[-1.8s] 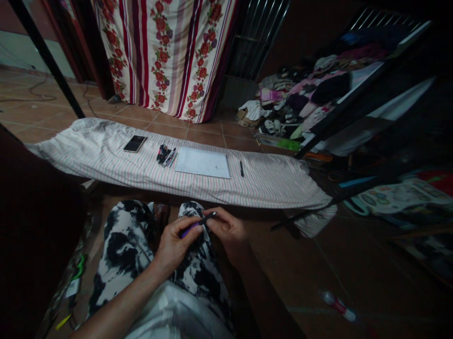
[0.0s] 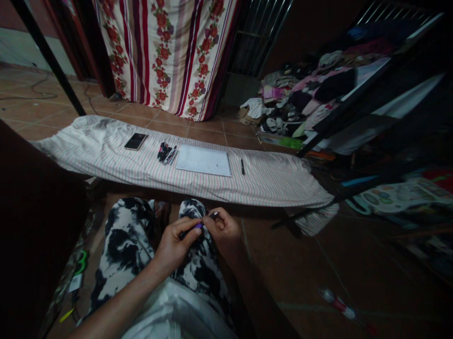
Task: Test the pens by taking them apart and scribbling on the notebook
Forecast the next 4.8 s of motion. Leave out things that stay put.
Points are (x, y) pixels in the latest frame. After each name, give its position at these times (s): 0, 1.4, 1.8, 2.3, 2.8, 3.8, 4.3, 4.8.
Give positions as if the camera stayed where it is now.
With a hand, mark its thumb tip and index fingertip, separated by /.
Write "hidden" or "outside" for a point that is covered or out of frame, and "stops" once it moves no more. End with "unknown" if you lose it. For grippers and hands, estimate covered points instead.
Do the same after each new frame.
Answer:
right hand: (204, 216)/(208, 221) (210, 218)/(204, 212) (207, 219)/(207, 217) (208, 217)/(206, 217) (206, 217)/(204, 215) (209, 219)/(204, 217) (209, 216)/(203, 217) (202, 214)/(198, 218)

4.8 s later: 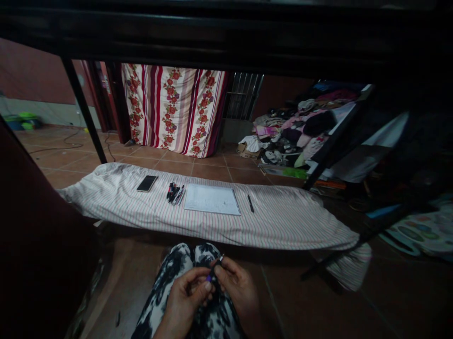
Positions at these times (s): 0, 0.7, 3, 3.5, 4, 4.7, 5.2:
purple pen with black grip: (210, 277) (206, 263) (209, 264) (208, 264) (200, 250) (214, 241) (214, 237)
left hand: (214, 283)/(213, 273) (208, 266)/(209, 260) (212, 267)/(208, 258) (212, 267)/(207, 258) (204, 255)/(200, 247) (218, 245)/(214, 237) (219, 241)/(213, 232)
right hand: (216, 266)/(212, 270) (210, 251)/(206, 256) unknown

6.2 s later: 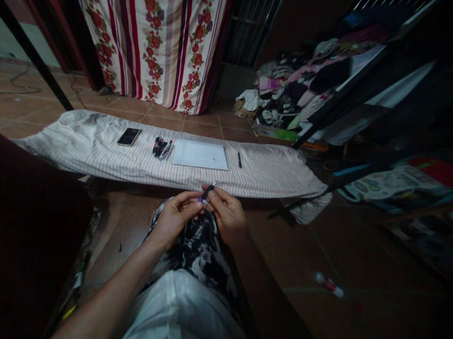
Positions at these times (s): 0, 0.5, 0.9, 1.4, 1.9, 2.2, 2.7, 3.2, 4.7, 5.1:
purple pen with black grip: (201, 199) (201, 200) (201, 201) (202, 202) (202, 202) (201, 203) (202, 204) (205, 203) (204, 206) (205, 207)
left hand: (205, 205)/(205, 196) (204, 204)/(208, 205) (204, 204)/(208, 205) (205, 206)/(210, 214) (205, 207)/(209, 208) (204, 207)/(206, 208) (205, 208)/(207, 208) (207, 209)/(210, 207) (207, 211)/(207, 210) (208, 212)/(210, 212)
right hand: (210, 192)/(203, 187) (210, 193)/(203, 189) (211, 193)/(204, 189) (210, 194)/(203, 193) (209, 196)/(204, 194) (209, 197)/(202, 193) (208, 198)/(204, 195) (211, 196)/(207, 194) stops

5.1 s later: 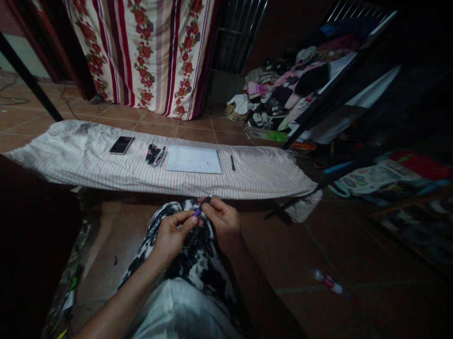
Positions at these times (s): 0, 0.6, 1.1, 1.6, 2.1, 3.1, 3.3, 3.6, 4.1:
purple pen with black grip: (197, 212) (197, 214) (196, 212) (197, 212) (197, 212) (184, 202) (179, 198) (181, 197) (184, 196)
left hand: (200, 217)/(203, 217) (201, 218)/(205, 225) (200, 218)/(201, 217) (199, 218)/(202, 219) (198, 218)/(202, 220) (187, 205)/(193, 206) (183, 201)/(188, 200) (185, 199)/(188, 197) (190, 200)/(191, 198)
right hand: (203, 204)/(199, 202) (203, 205)/(197, 204) (201, 205)/(198, 201) (205, 202)/(200, 197) (204, 201)/(200, 198) (208, 200)/(203, 196) (198, 207)/(195, 204) (192, 211)/(185, 211) (187, 218)/(182, 214)

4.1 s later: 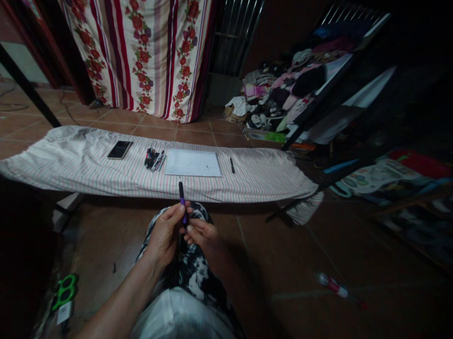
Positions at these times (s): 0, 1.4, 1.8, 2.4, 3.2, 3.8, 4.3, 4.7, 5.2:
purple pen with black grip: (183, 203) (191, 194) (191, 195) (191, 193) (189, 207) (195, 223) (192, 219) stops
small silver pen tip: (208, 166) (208, 166) (208, 166) (208, 166) (210, 180) (214, 195) (207, 199) stops
left hand: (189, 208)/(189, 205) (194, 197)/(193, 197) (192, 196)/(193, 199) (192, 194)/(194, 198) (190, 213)/(194, 215) (196, 231)/(199, 231) (193, 226)/(196, 227) (196, 224)/(197, 224) (195, 222)/(195, 223)
right hand: (185, 226)/(181, 222) (208, 181)/(207, 181) (210, 168)/(210, 164) (208, 165)/(207, 165) (212, 183)/(211, 176) (215, 197)/(213, 189) (207, 199)/(204, 193) stops

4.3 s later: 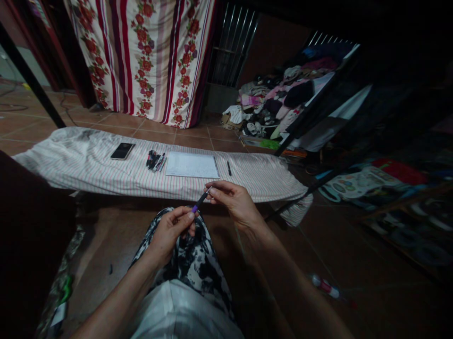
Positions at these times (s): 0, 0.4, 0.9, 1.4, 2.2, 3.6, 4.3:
right hand: (209, 190)/(206, 186) (210, 190)/(207, 187) (208, 192)/(206, 189) (207, 191)/(209, 195) (206, 195)/(204, 193) (204, 195)/(201, 191) (207, 194)/(204, 194)

